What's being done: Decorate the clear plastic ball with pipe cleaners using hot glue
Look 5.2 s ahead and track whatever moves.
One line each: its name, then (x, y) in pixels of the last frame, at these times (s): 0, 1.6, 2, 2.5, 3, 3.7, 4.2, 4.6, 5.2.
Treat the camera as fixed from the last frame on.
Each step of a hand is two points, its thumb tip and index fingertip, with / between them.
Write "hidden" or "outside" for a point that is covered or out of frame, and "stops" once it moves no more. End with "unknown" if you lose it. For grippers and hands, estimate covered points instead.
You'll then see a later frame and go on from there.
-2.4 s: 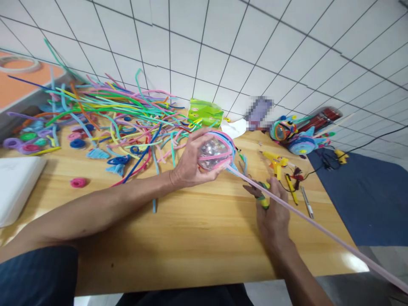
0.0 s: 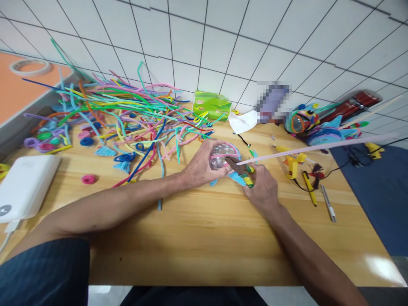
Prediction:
yellow and green pliers: (242, 172) (242, 173) (240, 172) (244, 170) (253, 182) (269, 204) stops
long pale pink pipe cleaner: (306, 150) (282, 138) (285, 139) (271, 140) (240, 137) (244, 145) (218, 183) (283, 149) (267, 206)
right hand: (242, 179)/(246, 166) (241, 179)/(243, 173) (242, 177)/(243, 166) (254, 176)/(253, 157) unknown

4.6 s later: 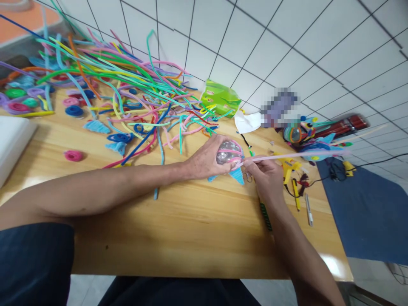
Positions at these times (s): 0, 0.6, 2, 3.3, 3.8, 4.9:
long pale pink pipe cleaner: (290, 156) (266, 208) (323, 135) (254, 132) (255, 134) (256, 135)
left hand: (234, 164)/(234, 145) (232, 160)/(231, 142) (234, 158)/(231, 140) (232, 161)/(231, 141) (231, 159)/(228, 141) (231, 157)/(226, 139)
right hand: (242, 159)/(244, 164) (239, 165)/(238, 167) (249, 144)/(251, 148) (237, 157)/(237, 159) (246, 156)/(248, 152) (252, 171)/(253, 174)

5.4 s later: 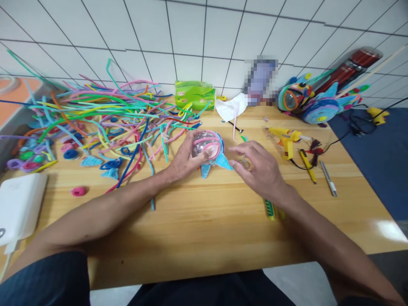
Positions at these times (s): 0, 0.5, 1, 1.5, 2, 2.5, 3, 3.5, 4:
left hand: (213, 151)/(206, 134) (214, 154)/(211, 133) (216, 160)/(213, 133) (217, 161)/(215, 134) (218, 161)/(216, 134) (216, 160)/(216, 134) (216, 161)/(216, 135) (219, 161)/(219, 136) (216, 158)/(214, 135)
right hand: (232, 158)/(228, 152) (217, 151)/(212, 154) (220, 151)/(215, 154) (220, 152)/(215, 157) (220, 153)/(216, 159) (224, 151)/(222, 155) (223, 152)/(225, 156) (221, 153)/(225, 152) (241, 148)/(246, 150)

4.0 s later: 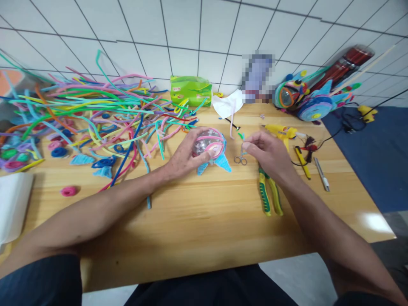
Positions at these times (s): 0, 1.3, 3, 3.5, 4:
clear plastic ball with pipe cleaner trim and blue fins: (210, 144) (216, 147) (224, 152) stops
left hand: (213, 155)/(211, 131) (212, 145)/(216, 133) (215, 159)/(217, 152) (215, 159)/(218, 151) (213, 160)/(215, 152)
right hand: (238, 145)/(243, 147) (217, 144)/(214, 133) unknown

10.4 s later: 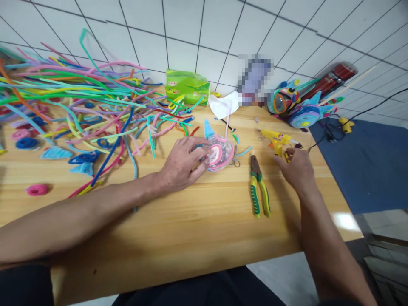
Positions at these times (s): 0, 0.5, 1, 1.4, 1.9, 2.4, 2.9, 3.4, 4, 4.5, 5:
yellow hot glue gun: (277, 140) (268, 141) stops
small metal scissors: (237, 160) (237, 157) (237, 155) (219, 152) stops
right hand: (272, 155)/(280, 153) (231, 153)/(236, 158) (244, 149)/(245, 153) (234, 157)/(242, 155) (220, 152)/(224, 147) (219, 153)/(221, 153) (218, 154)/(219, 154) (219, 154)/(221, 155) (220, 156)/(222, 157) (222, 158)/(222, 159) (235, 151)/(226, 154)

